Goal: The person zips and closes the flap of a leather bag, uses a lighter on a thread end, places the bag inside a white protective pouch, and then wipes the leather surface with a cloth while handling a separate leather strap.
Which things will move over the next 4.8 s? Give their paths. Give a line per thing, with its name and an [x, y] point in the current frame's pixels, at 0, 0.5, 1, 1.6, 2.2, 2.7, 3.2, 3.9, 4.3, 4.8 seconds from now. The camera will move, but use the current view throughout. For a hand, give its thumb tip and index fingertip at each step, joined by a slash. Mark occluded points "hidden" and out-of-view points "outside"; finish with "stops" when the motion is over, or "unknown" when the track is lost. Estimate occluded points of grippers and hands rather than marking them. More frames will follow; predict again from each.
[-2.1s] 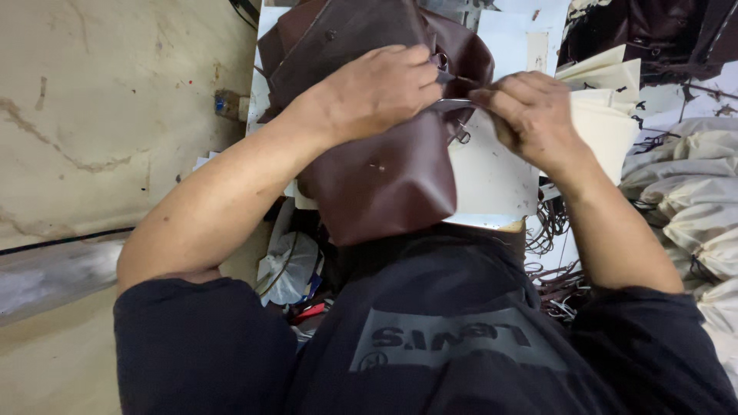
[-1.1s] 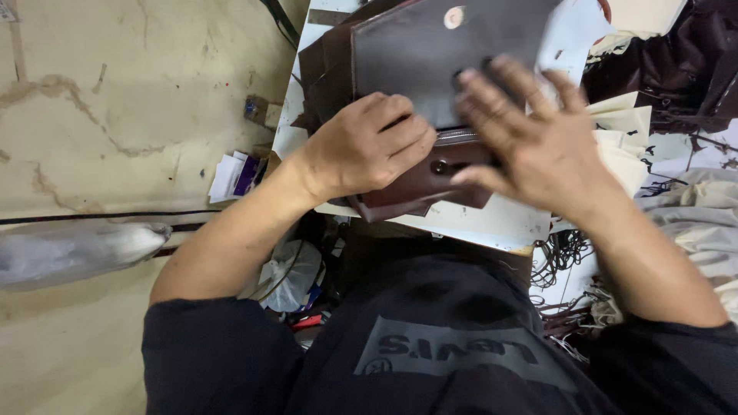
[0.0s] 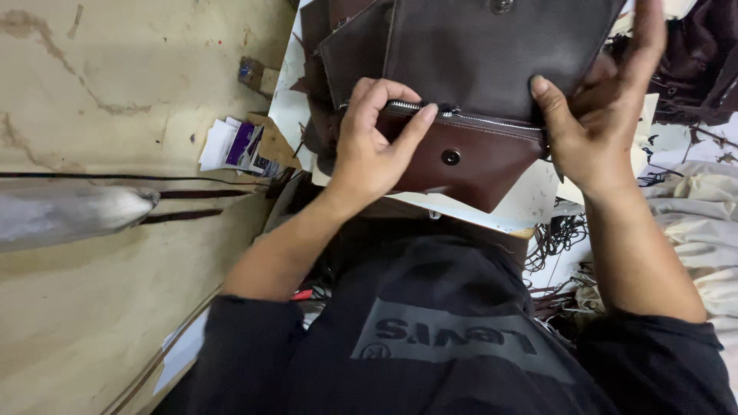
brown leather bag with red and yellow woven flap: [467, 115] [483, 132] [475, 137] [471, 111] [460, 107] [458, 115] [451, 116] [458, 118] [455, 116] [455, 109]
left hand: [429, 110]/[414, 104] [451, 133]/[460, 123] [452, 114]/[453, 118] [428, 106]/[423, 69] [476, 96]/[449, 90] [457, 96]/[440, 104] [437, 90]/[422, 94] [434, 120]/[444, 102] [435, 115]/[436, 106] [432, 112]/[436, 106]
right hand: [537, 76]/outside [474, 163]/[462, 132] [486, 120]/[476, 126] [493, 95]/[476, 102] [477, 78]/[471, 70] [461, 110]/[463, 102] [458, 120]/[463, 110] [463, 110]/[447, 102] [466, 97]/[453, 101] [460, 92]/[456, 100]

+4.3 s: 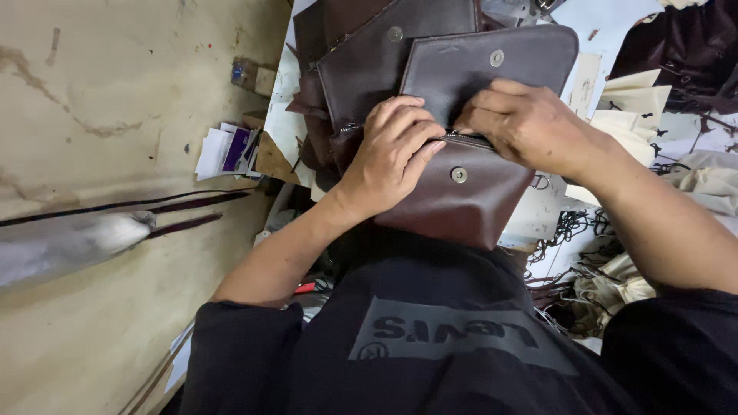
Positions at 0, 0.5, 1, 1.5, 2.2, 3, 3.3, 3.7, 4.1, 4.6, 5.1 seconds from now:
brown leather bag with red and yellow woven flap: [461, 144] [461, 138] [465, 136] [469, 132] [476, 142] [469, 139] [451, 123] [439, 102] [435, 104] [454, 109] [474, 125]
yellow lighter: [569, 128] [569, 128] [569, 128] [569, 128] [569, 128] [569, 128] [555, 127] [536, 127] [594, 155] [601, 192] [585, 194]
left hand: [440, 144]/[442, 134] [437, 141]/[442, 133] [427, 136]/[421, 107] [427, 130]/[424, 113] [425, 136]/[425, 126] [431, 147]/[416, 126] [405, 118]/[403, 117] [509, 164]/[523, 135] [526, 179]/[546, 157] [553, 154]/[574, 148] [580, 174]/[597, 164]
right hand: [473, 124]/[460, 126] [468, 123]/[463, 127] [457, 115]/[443, 116] [447, 107]/[467, 108] [462, 124]/[464, 134] [436, 122]/[442, 129] [503, 96]/[505, 99] [533, 134]/[542, 113] [618, 142]/[598, 129] [628, 169]/[574, 191] [603, 177]/[558, 196]

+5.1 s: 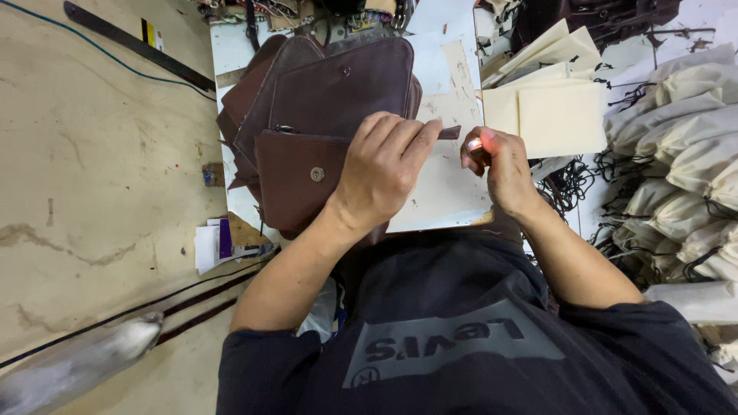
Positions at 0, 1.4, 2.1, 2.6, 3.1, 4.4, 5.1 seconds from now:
brown leather bag with red and yellow woven flap: [329, 138] [335, 142] [338, 142] [353, 149] [382, 150] [374, 134] [356, 104]
yellow lighter: [481, 151] [483, 143] [473, 138] [440, 103] stops
left hand: [429, 138]/[442, 124] [441, 142]/[442, 141] [434, 147]/[444, 138] [341, 144]/[295, 105] [331, 181]/[315, 152] [321, 145]/[313, 116] [295, 184]/[286, 141]
right hand: [483, 131]/[464, 162] [486, 132]/[486, 138] [478, 128]/[476, 133] [483, 104]/[446, 108] [437, 156]/[444, 111] [428, 129]/[435, 89] [594, 37]/outside

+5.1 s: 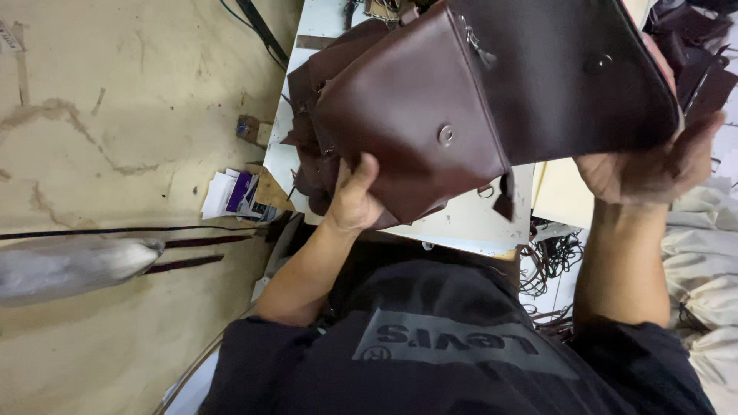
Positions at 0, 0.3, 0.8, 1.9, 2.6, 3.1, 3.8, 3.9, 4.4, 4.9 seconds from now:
brown leather bag with red and yellow woven flap: [461, 104] [429, 123] [434, 135] [449, 148] [452, 148] [428, 170] [409, 154] [421, 155] [462, 164] [422, 151]
left hand: [371, 157]/[370, 116] [329, 145]/[387, 116] [361, 185]/[423, 130] [438, 217]/[429, 157] [365, 135]/[396, 81] [379, 169]/[377, 151] [360, 132]/[352, 120] [374, 136]/[359, 119] [422, 171]/[375, 92] [386, 151]/[401, 137]
right hand: [718, 118]/[641, 42] [525, 211]/[502, 122] [513, 203]/[505, 123] [493, 173]/[483, 128] [464, 204]/[507, 103] [492, 138]/[499, 115] [471, 211]/[509, 191] [453, 188]/[519, 133] [476, 193]/[499, 173] [446, 260]/[441, 183]

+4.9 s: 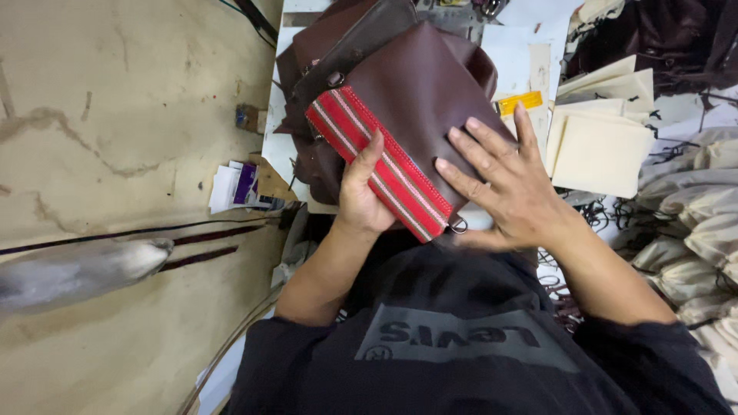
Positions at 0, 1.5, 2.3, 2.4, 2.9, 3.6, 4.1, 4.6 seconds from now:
brown leather bag with red and yellow woven flap: [415, 133] [524, 148] [383, 135] [383, 144] [384, 147] [406, 132] stops
cream drawstring pouch: [602, 156] [602, 156] [602, 152] [598, 153] [621, 142] [529, 71] [357, 15] [370, 22]
left hand: [378, 135]/[394, 118] [475, 152]/[450, 145] [375, 121]/[333, 88] [377, 114]/[338, 82] [347, 118]/[319, 99] [502, 108]/[486, 100] [320, 102]/[303, 8] unknown
right hand: [450, 246]/[440, 165] [544, 189]/[541, 160] [580, 176]/[579, 182] [570, 180]/[575, 185] [601, 168]/[606, 167] [494, 235]/[469, 174] [449, 52]/outside outside

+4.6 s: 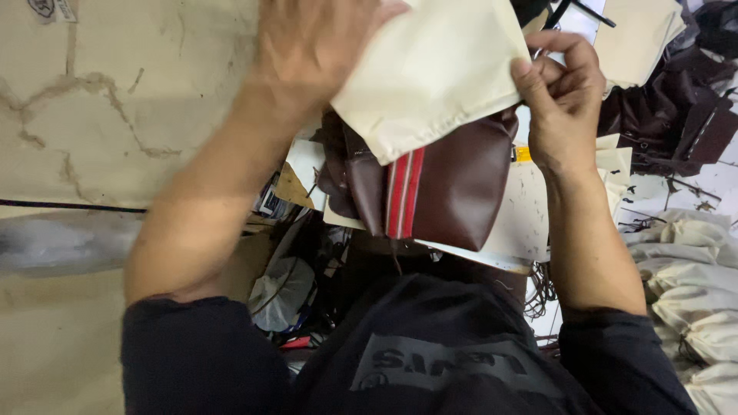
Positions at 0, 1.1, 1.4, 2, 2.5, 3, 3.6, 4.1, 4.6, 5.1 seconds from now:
brown leather bag with red and yellow woven flap: [450, 184] [450, 184] [453, 225] [465, 226] [601, 206] [468, 202] [470, 223] [510, 210] [498, 189] [509, 179]
cream drawstring pouch: [432, 69] [375, 92] [379, 90] [462, 94] [444, 79] [430, 86] [435, 98] [430, 97] [398, 104] [396, 111]
right hand: [515, 62]/[528, 60] [489, 178]/[508, 136] [488, 227]/[490, 212] [497, 237]/[483, 183] [547, 206]/[573, 143] [511, 210]/[528, 145] [508, 207]/[527, 184] [546, 191]/[556, 178] [542, 179]/[552, 167] [552, 177]/[568, 169]

